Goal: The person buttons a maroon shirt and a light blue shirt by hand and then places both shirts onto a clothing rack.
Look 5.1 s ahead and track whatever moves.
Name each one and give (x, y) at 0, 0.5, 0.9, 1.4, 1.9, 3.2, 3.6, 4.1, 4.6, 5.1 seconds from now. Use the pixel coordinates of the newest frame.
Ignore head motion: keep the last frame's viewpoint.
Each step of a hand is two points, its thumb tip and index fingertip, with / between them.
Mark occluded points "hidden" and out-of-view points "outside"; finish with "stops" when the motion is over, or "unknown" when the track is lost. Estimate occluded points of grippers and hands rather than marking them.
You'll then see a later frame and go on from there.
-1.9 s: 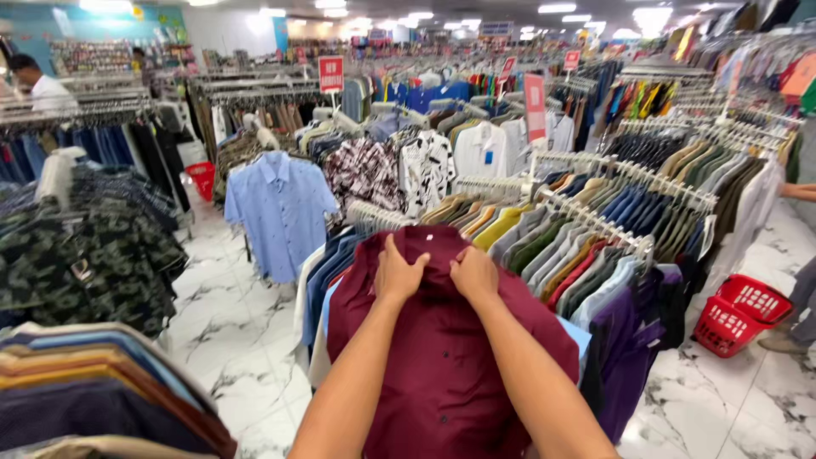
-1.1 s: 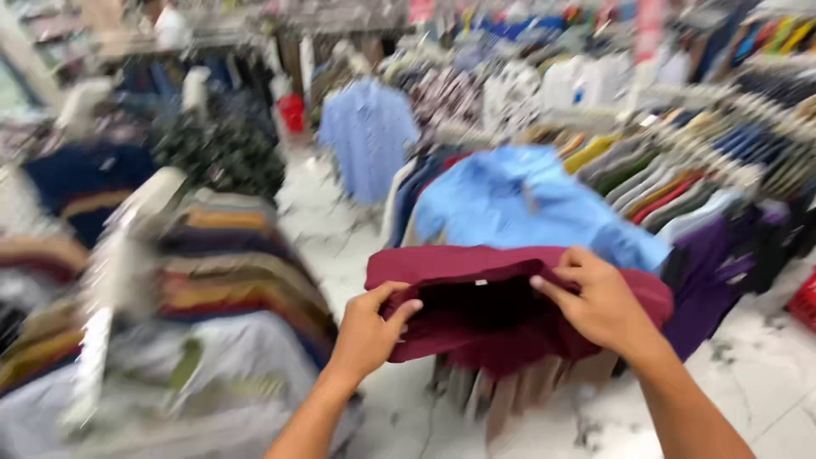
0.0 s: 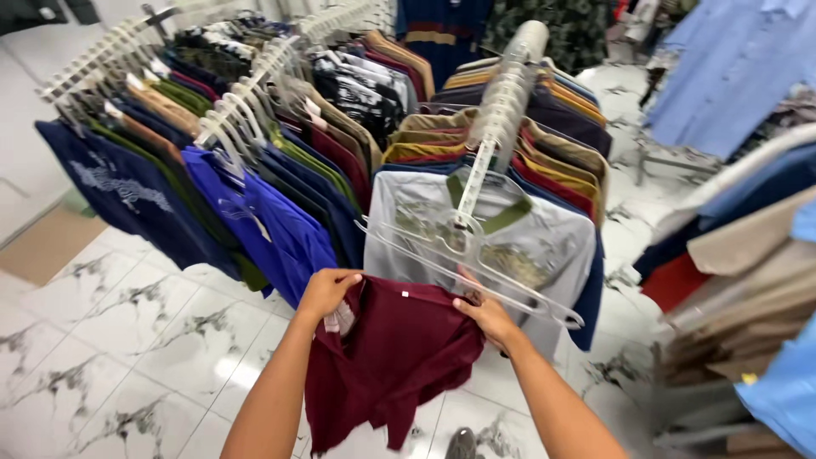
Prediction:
maroon shirt: (389, 357) (397, 300) (411, 307) (439, 315) (454, 299) (441, 305) (441, 305) (427, 300) (444, 298) (448, 313)
clear plastic hanger: (465, 268) (467, 262) (480, 245) (468, 258) (457, 239) (448, 245) (453, 247) (440, 246) (449, 246) (450, 260)
left hand: (361, 275)/(365, 271) (362, 233)/(369, 229) (430, 255)/(438, 238) (440, 255)/(437, 259) (446, 252)/(445, 240) (374, 233)/(378, 232) (365, 236)/(370, 234) (353, 217)/(357, 213) (357, 228)/(358, 226) (353, 231)/(352, 236)
right hand: (450, 302)/(459, 268) (458, 287)/(451, 280) (461, 281)/(454, 272) (531, 295)/(531, 283) (466, 314)/(481, 278) (495, 280)/(506, 254) (529, 260)/(522, 260) (515, 290)/(518, 273) (557, 278)/(567, 259) (609, 300)/(592, 303)

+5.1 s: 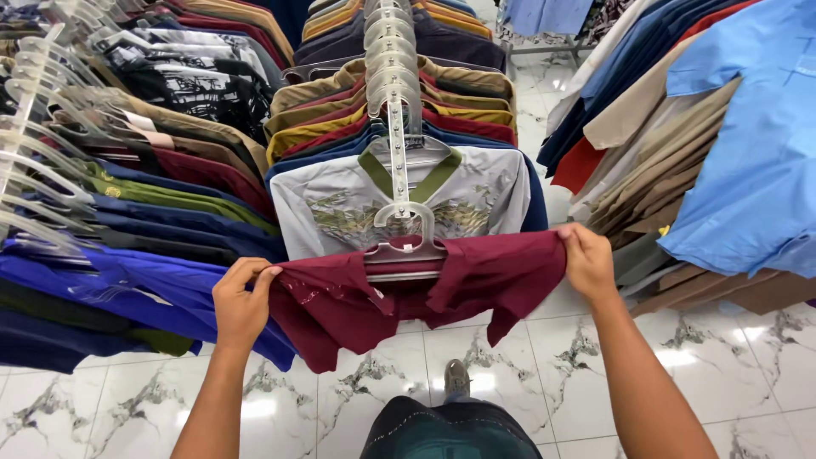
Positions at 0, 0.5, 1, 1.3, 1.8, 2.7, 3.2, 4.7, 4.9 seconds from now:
left hand: (277, 263)/(277, 269) (279, 274)/(274, 272) (276, 310)/(257, 304) (325, 400)/(325, 388) (389, 355)/(373, 351) (398, 416)/(410, 404) (411, 418)/(421, 410) (440, 426)/(442, 422) (442, 427)/(442, 420)
right hand: (560, 224)/(546, 233) (543, 237)/(535, 235) (550, 259)/(565, 236) (421, 346)/(430, 342) (436, 330)/(437, 323) (448, 397)/(450, 398) (448, 420)/(448, 420) (454, 428)/(453, 431) (453, 427)/(453, 429)

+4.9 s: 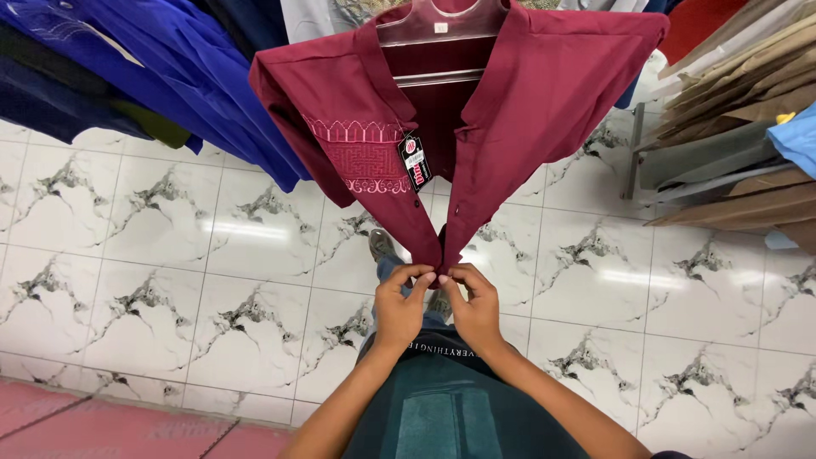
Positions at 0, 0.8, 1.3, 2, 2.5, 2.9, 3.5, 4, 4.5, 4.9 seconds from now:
left hand: (430, 271)/(432, 265) (426, 271)/(432, 264) (430, 270)/(433, 265) (428, 266)/(437, 266) (429, 268)/(413, 256) (435, 268)/(425, 243) (429, 236)/(411, 220) (399, 194)/(396, 168) (432, 219)/(427, 213) (442, 229)/(431, 212)
right hand: (442, 275)/(441, 277) (442, 275)/(440, 273) (448, 274)/(439, 278) (442, 269)/(443, 269) (441, 273)/(443, 270) (447, 267)/(454, 269) (467, 231)/(470, 228) (462, 236)/(457, 236) (441, 221)/(440, 219) (445, 226)/(441, 221)

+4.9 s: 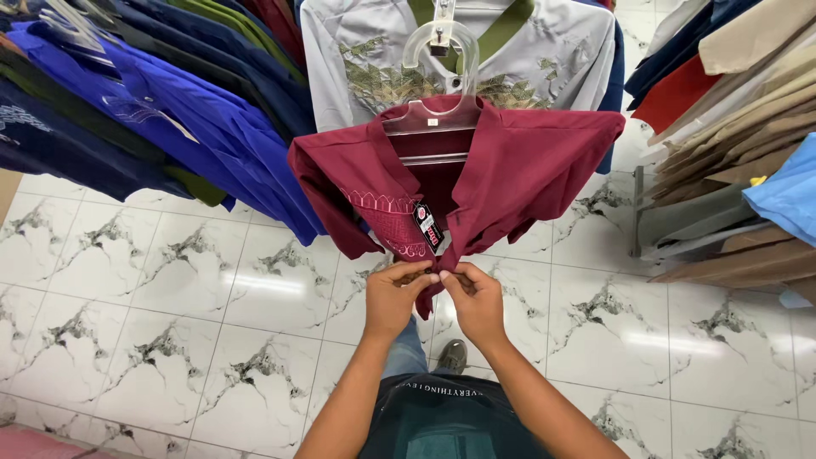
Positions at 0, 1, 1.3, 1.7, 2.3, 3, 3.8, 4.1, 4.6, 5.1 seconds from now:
maroon shirt: (444, 189) (439, 194) (439, 193) (439, 192) (441, 192) (439, 186) (425, 180) (411, 173) stops
left hand: (441, 277)/(431, 261) (434, 276)/(436, 269) (437, 273)/(439, 264) (444, 268)/(442, 263) (435, 261)/(435, 260) (435, 256)/(442, 238) (402, 192)/(401, 174) (375, 207)/(389, 198) (366, 185)/(355, 168) (394, 200)/(395, 200)
right hand: (446, 275)/(441, 270) (460, 268)/(443, 275) (450, 265)/(438, 266) (444, 269)/(444, 270) (449, 265)/(446, 268) (446, 213)/(461, 201) (474, 211)/(471, 202) (431, 207)/(428, 216) (399, 203)/(399, 197) (404, 211)/(406, 207)

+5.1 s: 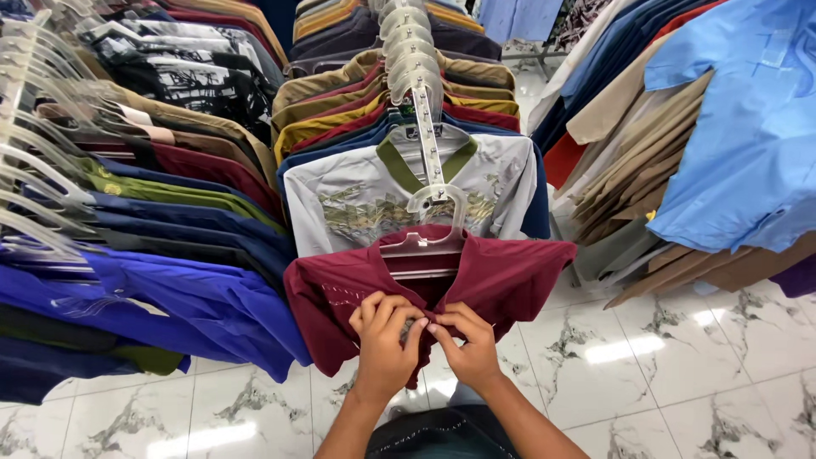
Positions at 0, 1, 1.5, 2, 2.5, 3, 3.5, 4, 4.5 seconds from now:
left hand: (423, 319)/(422, 319) (424, 318)/(428, 315) (429, 319)/(434, 315) (425, 314)/(434, 309) (435, 320)/(440, 318) (439, 325)/(450, 309) (438, 322)/(441, 322) (440, 321)/(447, 320) (443, 317)/(445, 318)
right hand: (431, 325)/(431, 321) (456, 325)/(452, 318) (444, 326)/(442, 319) (447, 332)/(443, 328) (449, 322)/(445, 315) (449, 319)/(449, 312) (453, 324)/(448, 319) (456, 323)/(447, 321) (445, 320)/(447, 322)

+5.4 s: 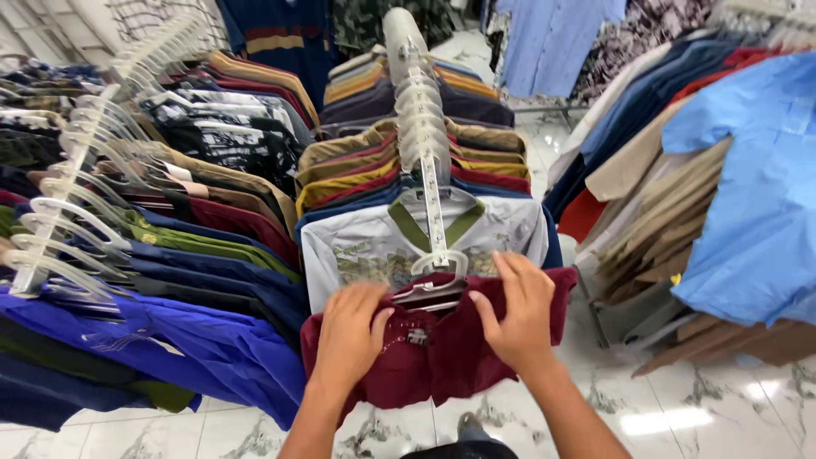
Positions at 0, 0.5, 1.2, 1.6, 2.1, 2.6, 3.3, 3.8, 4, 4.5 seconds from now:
maroon shirt: (431, 342) (430, 301) (425, 285) stops
clear plastic hanger: (430, 291) (414, 211) (438, 223) (438, 223) (438, 223) (438, 223) hidden hidden hidden hidden
clear plastic hanger: hidden (406, 118) (421, 114) (427, 102) (541, 82) (630, 168) (458, 336) (447, 334) (450, 326) (497, 320)
left hand: (388, 310)/(388, 287) (380, 225)/(380, 211) (439, 94)/(414, 72) (435, 102)/(413, 78) (431, 103)/(411, 77) (437, 115)/(423, 88) (423, 266)/(426, 247) (437, 271)/(439, 256) (448, 263)/(445, 249) (718, 243)/(732, 238)
right hand: (474, 292)/(492, 257) (449, 207)/(451, 199) (428, 87)/(425, 70) (426, 73)/(426, 68) (488, 65)/(484, 55) (566, 170)/(557, 174) (455, 261)/(448, 248) (460, 269)/(453, 260) (463, 268)/(459, 256) (664, 230)/(661, 201)

